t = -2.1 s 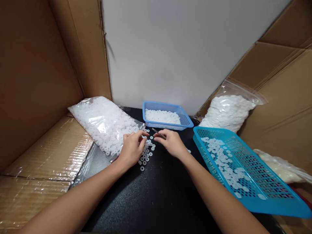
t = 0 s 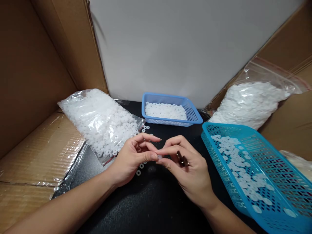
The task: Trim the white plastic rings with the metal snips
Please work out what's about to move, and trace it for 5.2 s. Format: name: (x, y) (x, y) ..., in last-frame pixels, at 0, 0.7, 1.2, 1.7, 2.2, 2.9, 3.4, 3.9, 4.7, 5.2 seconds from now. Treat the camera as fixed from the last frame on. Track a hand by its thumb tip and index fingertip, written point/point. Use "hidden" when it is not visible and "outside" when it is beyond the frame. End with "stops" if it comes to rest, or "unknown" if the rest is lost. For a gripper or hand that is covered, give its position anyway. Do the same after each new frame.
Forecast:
metal snips: (181, 159) (183, 154) (183, 152) (181, 152) (178, 145) (159, 150) (185, 155) (184, 162) (183, 161) (184, 157)
small stack of white plastic rings: (159, 157) (161, 157) (161, 157) (161, 153) (160, 145) hidden hidden hidden hidden hidden
left hand: (163, 153)/(160, 141) (163, 154)/(161, 140) (160, 149)/(159, 141) (161, 151)/(159, 139) (150, 136)/(149, 136) (145, 137)/(144, 135) (162, 153)/(163, 141) (166, 155)/(163, 144) (165, 156)/(163, 138) (163, 156)/(164, 138)
right hand: (156, 156)/(156, 152) (156, 158)/(157, 156) (157, 159)/(160, 157) (156, 155)/(156, 150) (157, 145)/(156, 145) (149, 155)/(150, 155) (159, 156)/(162, 147) (157, 162)/(159, 157) (159, 160)/(160, 159) (160, 159)/(161, 157)

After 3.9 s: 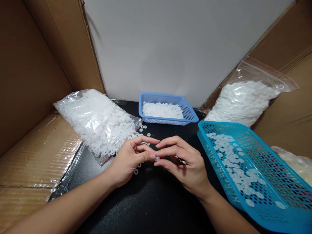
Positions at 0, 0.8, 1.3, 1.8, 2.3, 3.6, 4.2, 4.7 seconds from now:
metal snips: (179, 160) (178, 159) (179, 155) (179, 156) (184, 140) (177, 158) (178, 154) (180, 144)
small stack of white plastic rings: (157, 158) (159, 158) (159, 157) (160, 158) (173, 143) (156, 155) (158, 153) hidden
left hand: (162, 154)/(159, 143) (161, 154)/(159, 137) (159, 155)/(160, 137) (162, 156)/(157, 140) (148, 137)/(149, 133) (158, 151)/(159, 141) (158, 150)/(156, 141) (142, 145)/(149, 147)
right hand: (154, 160)/(155, 156) (155, 159)/(156, 158) (156, 158)/(157, 156) (155, 158)/(156, 157) (171, 140)/(166, 142) (153, 155)/(152, 154) (155, 153)/(151, 152) (178, 147)/(176, 151)

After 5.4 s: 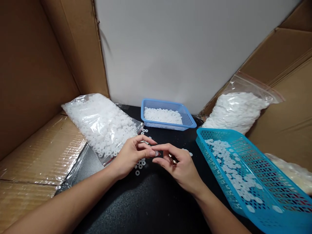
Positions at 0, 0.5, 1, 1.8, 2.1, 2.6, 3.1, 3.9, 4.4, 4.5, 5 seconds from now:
metal snips: (173, 158) (180, 158) (181, 160) (181, 154) (172, 110) (176, 138) (168, 152) (186, 143) (165, 154) stops
small stack of white plastic rings: (156, 153) (160, 156) (159, 158) (159, 154) (154, 147) (156, 149) (158, 149) (157, 153) stops
left hand: (158, 152)/(155, 146) (163, 158)/(158, 144) (162, 158)/(161, 142) (162, 153)/(162, 141) (160, 147)/(157, 143) (161, 149)/(161, 147) (162, 153)/(161, 148) (162, 157)/(162, 150) (162, 155)/(162, 150) (163, 155)/(162, 150) (165, 158)/(162, 151)
right hand: (152, 158)/(150, 151) (157, 157)/(156, 156) (156, 157)/(157, 156) (160, 149)/(157, 151) (170, 112)/(164, 114) (175, 142)/(168, 125) (174, 154)/(166, 140) (182, 149)/(170, 137) (170, 158)/(165, 152) (171, 158)/(164, 151) (171, 158)/(162, 150)

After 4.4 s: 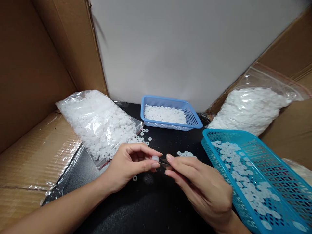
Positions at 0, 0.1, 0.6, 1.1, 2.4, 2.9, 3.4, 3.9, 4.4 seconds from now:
metal snips: (165, 162) (165, 163) (164, 164) (164, 165) (188, 162) (188, 167) (176, 162) (174, 158) (175, 161)
small stack of white plastic rings: (156, 159) (155, 159) (157, 161) (158, 163) (158, 165) (158, 164) (162, 167) (162, 167) (164, 170)
left hand: (162, 164)/(161, 157) (163, 164)/(162, 157) (164, 167)/(161, 158) (165, 169)/(163, 161) (164, 171)/(165, 164) (163, 171)/(163, 164) (165, 169)/(168, 166) (165, 168)/(164, 170) (167, 171)/(164, 173)
right hand: (171, 167)/(164, 161) (172, 167)/(164, 160) (172, 168)/(161, 158) (171, 167)/(159, 157) (176, 153)/(177, 163) (174, 158)/(174, 165) (158, 166)/(161, 169) (164, 160)/(161, 169) (164, 165)/(161, 174)

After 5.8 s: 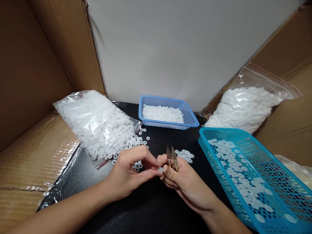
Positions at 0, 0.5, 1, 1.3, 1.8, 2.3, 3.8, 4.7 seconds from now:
metal snips: (172, 159) (174, 114) (152, 139) (152, 149) (172, 162) (179, 165) (176, 173) (179, 173)
thick stack of white plastic rings: hidden hidden hidden hidden (153, 161) (158, 164) (158, 169) (159, 170)
left hand: (165, 172)/(160, 172) (130, 127)/(135, 137) (129, 129)/(130, 130) (130, 130)/(132, 131) (163, 167)/(155, 152) (161, 162)/(158, 140) (165, 167)/(164, 147) (162, 166)/(166, 146)
right hand: (159, 164)/(157, 172) (166, 114)/(167, 115) (146, 139)/(148, 140) (145, 150)/(148, 152) (153, 164)/(159, 162) (158, 166)/(163, 167) (153, 174)/(157, 168) (155, 172)/(158, 169)

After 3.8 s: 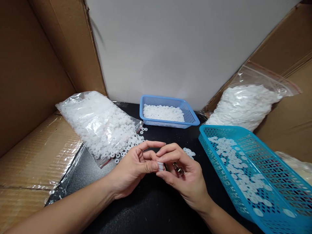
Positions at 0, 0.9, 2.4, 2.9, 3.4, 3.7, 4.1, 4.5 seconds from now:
metal snips: (178, 170) (181, 169) (180, 172) (170, 157) (164, 159) (162, 162) (163, 163) (178, 156)
thick stack of white plastic rings: (160, 166) (162, 167) (160, 169) (155, 158) (154, 156) (155, 158) stops
left hand: (167, 163)/(166, 145) (164, 162)/(167, 144) (163, 159)/(166, 146) (160, 158)/(154, 139) (161, 160)/(152, 142) (162, 161)/(153, 143) (163, 163)/(154, 144) (163, 165)/(157, 144)
right hand: (155, 171)/(159, 165) (158, 169)/(160, 166) (158, 168)/(156, 166) (171, 162)/(171, 141) (170, 162)/(164, 148) (170, 163)/(163, 150) (172, 163)/(165, 149) (171, 158)/(167, 144)

